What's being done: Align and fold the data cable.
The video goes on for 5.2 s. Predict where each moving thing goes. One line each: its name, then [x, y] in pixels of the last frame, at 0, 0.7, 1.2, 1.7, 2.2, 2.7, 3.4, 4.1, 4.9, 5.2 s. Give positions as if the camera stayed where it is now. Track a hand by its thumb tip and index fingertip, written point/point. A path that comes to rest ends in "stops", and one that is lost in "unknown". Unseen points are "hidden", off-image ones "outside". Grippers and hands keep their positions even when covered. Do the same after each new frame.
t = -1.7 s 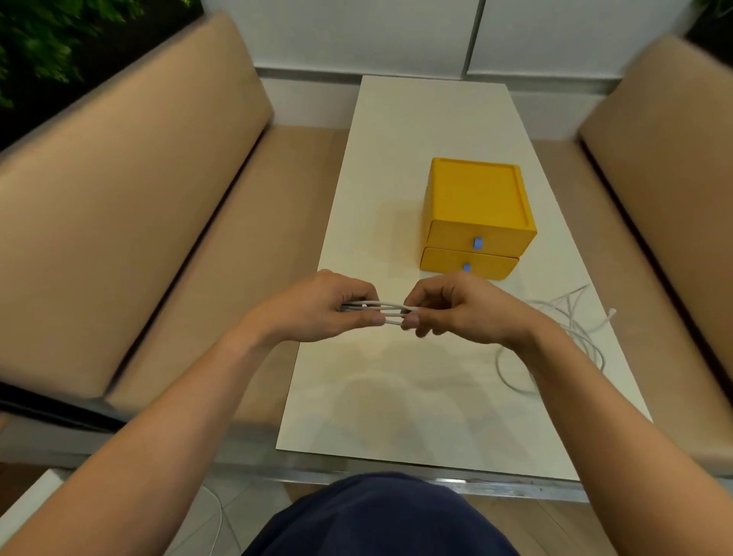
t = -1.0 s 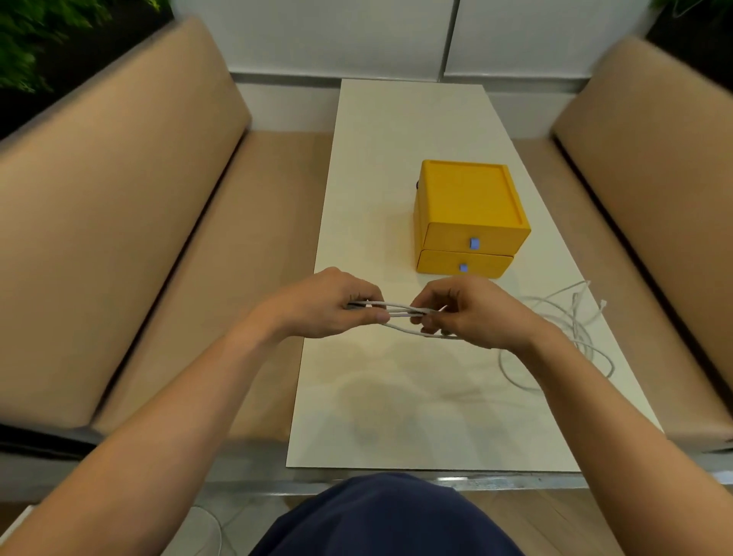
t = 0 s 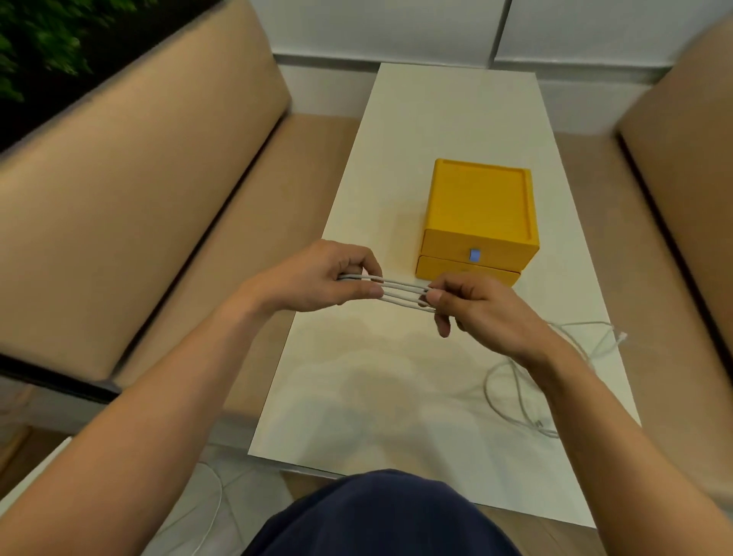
bunch of white data cables: [405, 295] [405, 300] [403, 293] [375, 280] [369, 290] [375, 294] [363, 296] [367, 311] [376, 299] [372, 306]
left hand: [380, 290]/[373, 290] [380, 295]/[368, 308] [377, 296]/[378, 294] [341, 274]/[345, 263] [337, 298]/[341, 277] [337, 305]/[344, 272] [319, 278]/[323, 267] [349, 294]/[362, 292] [366, 302]/[364, 321] [357, 306]/[346, 327]
right hand: [429, 289]/[426, 313] [428, 293]/[433, 318] [428, 290]/[424, 307] [398, 279]/[395, 298] [393, 290]/[395, 312] [393, 295]/[403, 312] [382, 291]/[377, 315] [379, 312]/[384, 321] [387, 294]/[386, 316] [380, 315]/[393, 331]

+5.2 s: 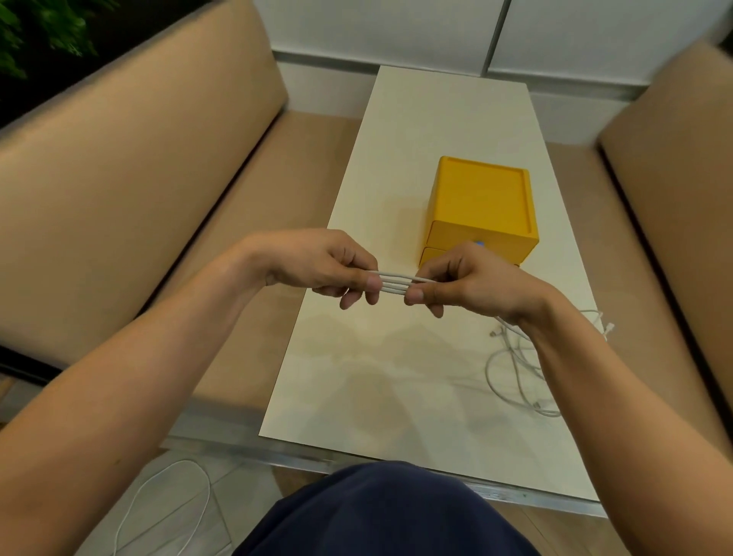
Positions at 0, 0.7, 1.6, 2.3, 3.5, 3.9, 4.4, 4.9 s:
bunch of white data cables: [396, 283] [407, 266] [400, 254] [409, 265] [414, 259] [432, 263] [456, 277] [549, 246]
left hand: [381, 283]/[370, 303] [391, 264]/[379, 281] [381, 258]/[372, 272] [404, 269]/[396, 283] [392, 253]/[378, 273] [404, 271]/[397, 287] [428, 259]/[403, 287] [389, 227]/[383, 252]
right hand: [404, 291]/[415, 307] [423, 256]/[437, 288] [420, 241]/[420, 255] [413, 260]/[424, 276] [433, 252]/[450, 283] [462, 252]/[482, 279] [476, 290]/[512, 309] [592, 236]/[608, 258]

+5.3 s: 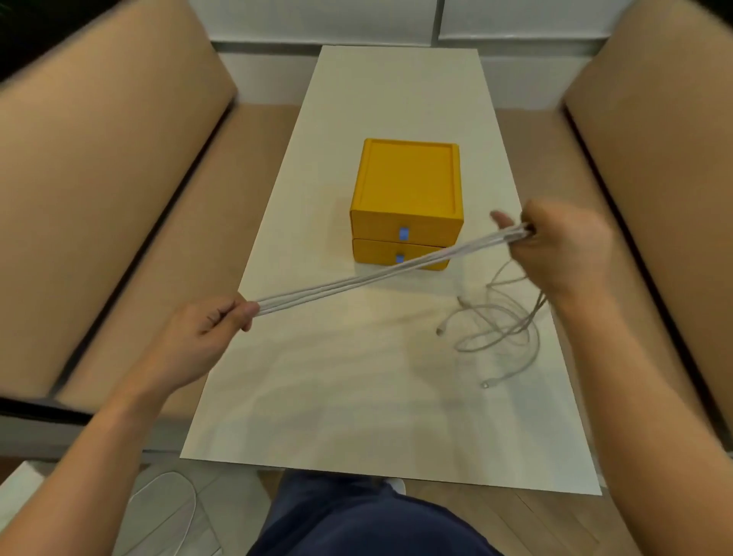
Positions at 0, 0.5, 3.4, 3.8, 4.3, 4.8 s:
bunch of white data cables: [435, 257] [394, 266] [347, 246] [358, 255] [358, 293] [360, 303]
left hand: [256, 302]/[242, 331] [182, 262]/[177, 293] [100, 50]/[142, 101] [160, 82]/[191, 128] [176, 93]/[204, 136] [213, 124]/[235, 165]
right hand: [503, 208]/[540, 234] [497, 263]/[484, 252] [452, 152]/[436, 168] [452, 139]/[447, 146] [435, 263]/[414, 256] [377, 358]/[384, 360]

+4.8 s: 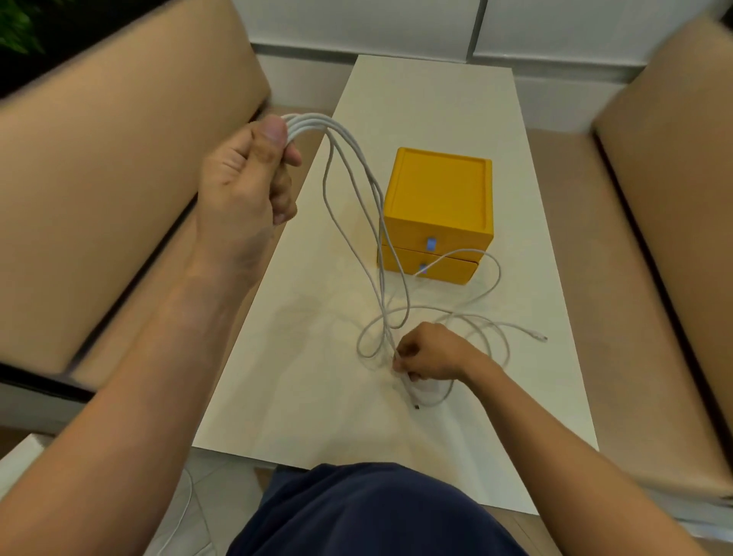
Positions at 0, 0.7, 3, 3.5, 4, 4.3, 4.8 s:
bunch of white data cables: [389, 310] [402, 242] [307, 322] [318, 330] [325, 325] [351, 318] [386, 329]
left hand: [274, 122]/[291, 163] [179, 110]/[210, 149] [146, 104]/[185, 139] [197, 63]/[232, 104] [165, 55]/[208, 91] [306, 153]/[315, 195] [350, 214]/[373, 290]
right hand: [396, 366]/[402, 368] [451, 233]/[448, 244] [518, 254]/[510, 239] [631, 67]/[593, 109] [720, 58]/[684, 70] [559, 108]/[589, 59] [433, 271]/[415, 264]

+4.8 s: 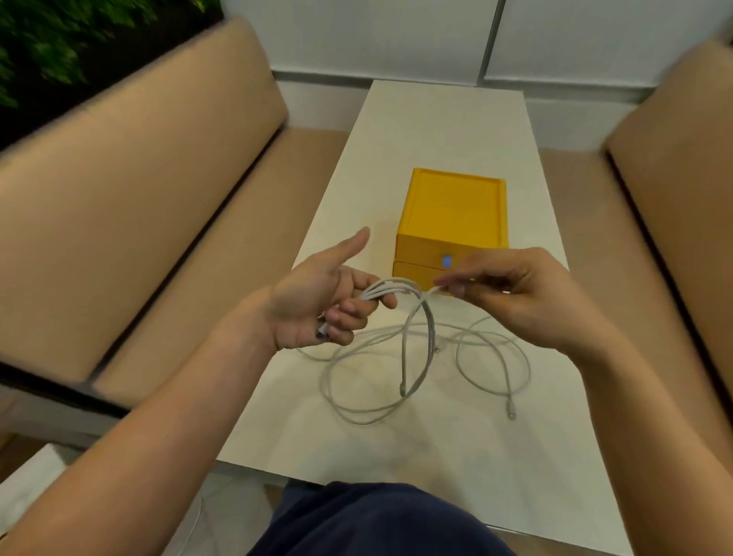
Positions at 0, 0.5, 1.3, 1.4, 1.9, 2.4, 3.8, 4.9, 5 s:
bunch of white data cables: [407, 344] [410, 348] [452, 340] [449, 333] [413, 258] [400, 114] [546, 128] [443, 216] [435, 228]
left hand: [373, 233]/[394, 306] [424, 243]/[395, 272] [443, 220]/[390, 141] [434, 234]/[379, 176] [398, 285]/[404, 294] [372, 63]/[345, 89] [390, 260]/[366, 278] [408, 218]/[411, 238] [403, 195]/[387, 235]
right hand: [453, 288]/[435, 281] [422, 231]/[402, 222] [446, 185]/[443, 224] [481, 131]/[462, 179] [667, 7]/[640, 37] [654, 141]/[625, 149] [623, 105]/[623, 122] [474, 243]/[464, 269] [454, 257]/[440, 262]

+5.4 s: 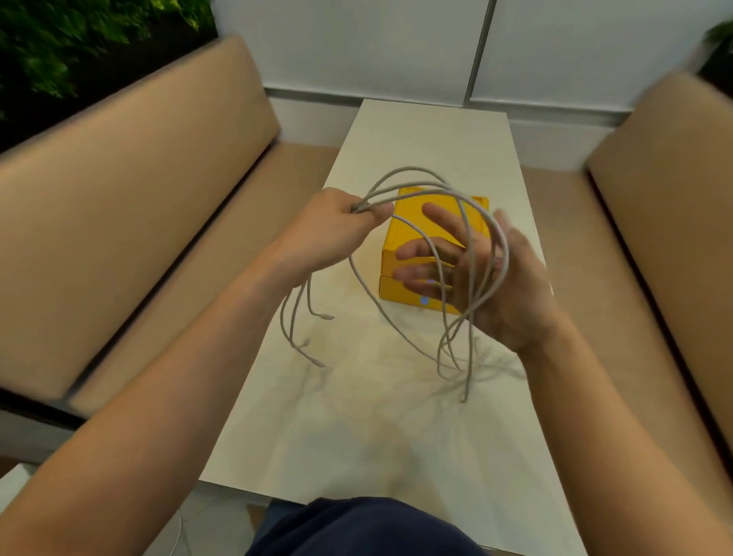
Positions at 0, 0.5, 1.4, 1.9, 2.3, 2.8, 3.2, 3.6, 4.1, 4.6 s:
bunch of white data cables: [447, 201] [473, 216] [510, 161] [450, 362] [462, 355] [485, 342] [495, 341] [477, 351] [467, 350] [461, 349]
left hand: [390, 201]/[347, 224] [386, 204]/[376, 226] [364, 230]/[348, 251] [413, 295]/[392, 323] [378, 307]/[375, 325] [396, 310]/[385, 324] [344, 353]/[359, 390] [319, 294]/[335, 297] [278, 240]/[301, 240] [274, 233]/[288, 222]
right hand: [475, 210]/[415, 217] [509, 257]/[476, 240] [530, 182]/[551, 203] [413, 333]/[411, 246] [427, 294]/[430, 311] [391, 319]/[380, 293] [418, 320]/[405, 313] [407, 365]/[394, 356] [378, 353]/[379, 372] [394, 338]/[385, 344]

